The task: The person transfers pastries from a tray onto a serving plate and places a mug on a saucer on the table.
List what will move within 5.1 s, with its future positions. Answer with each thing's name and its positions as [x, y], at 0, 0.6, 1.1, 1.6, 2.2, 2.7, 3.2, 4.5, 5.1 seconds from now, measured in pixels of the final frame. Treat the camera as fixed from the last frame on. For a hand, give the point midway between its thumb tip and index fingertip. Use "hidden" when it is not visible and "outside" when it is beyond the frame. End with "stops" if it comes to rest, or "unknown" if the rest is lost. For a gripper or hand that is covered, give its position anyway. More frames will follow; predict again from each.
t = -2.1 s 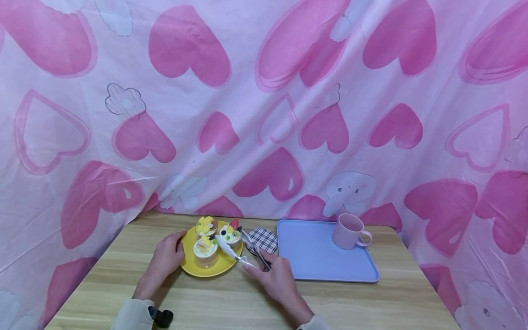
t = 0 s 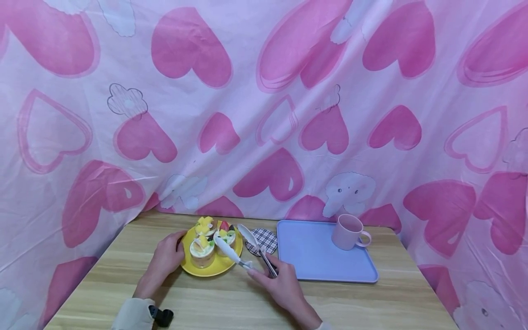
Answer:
white-tipped metal tongs: [251, 256] [256, 261] [273, 272] [302, 274] [336, 279] [350, 291] [351, 296] [337, 328] [337, 328]
left hand: [183, 239] [183, 239] [183, 239] [183, 239] [183, 239] [182, 239] [182, 239] [217, 225] [262, 250]
right hand: [256, 266] [266, 269] [286, 278] [314, 281] [346, 285] [359, 297] [359, 303] [383, 242] [372, 230]

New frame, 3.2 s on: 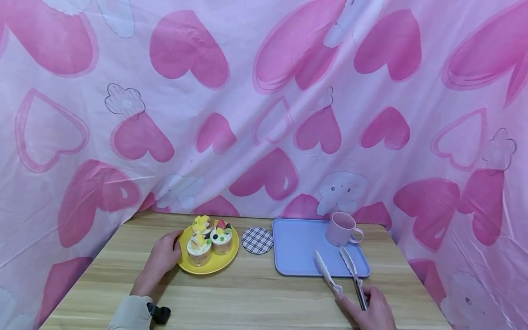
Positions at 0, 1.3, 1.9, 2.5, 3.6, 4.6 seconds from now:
white-tipped metal tongs: [345, 280] [333, 305] stops
pink mug: [341, 229] [341, 229] [341, 229] [341, 229] [342, 229] [322, 219]
left hand: [179, 238] [215, 223] [258, 247] [260, 247] [255, 257] [255, 259]
right hand: [352, 297] [374, 237] [364, 226] [358, 230] [358, 229] [339, 217]

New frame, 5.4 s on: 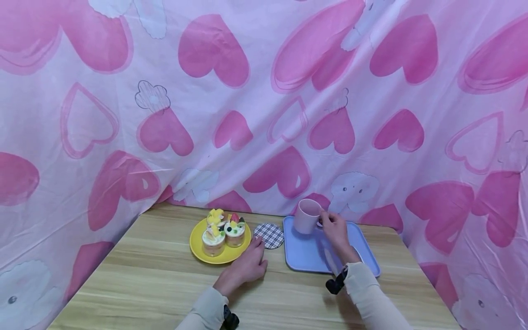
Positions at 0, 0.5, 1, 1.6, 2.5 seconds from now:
pink mug: [308, 216] [293, 219] [282, 223] [274, 224] hidden
right hand: [322, 216] [307, 219] [297, 222] [289, 222] unknown

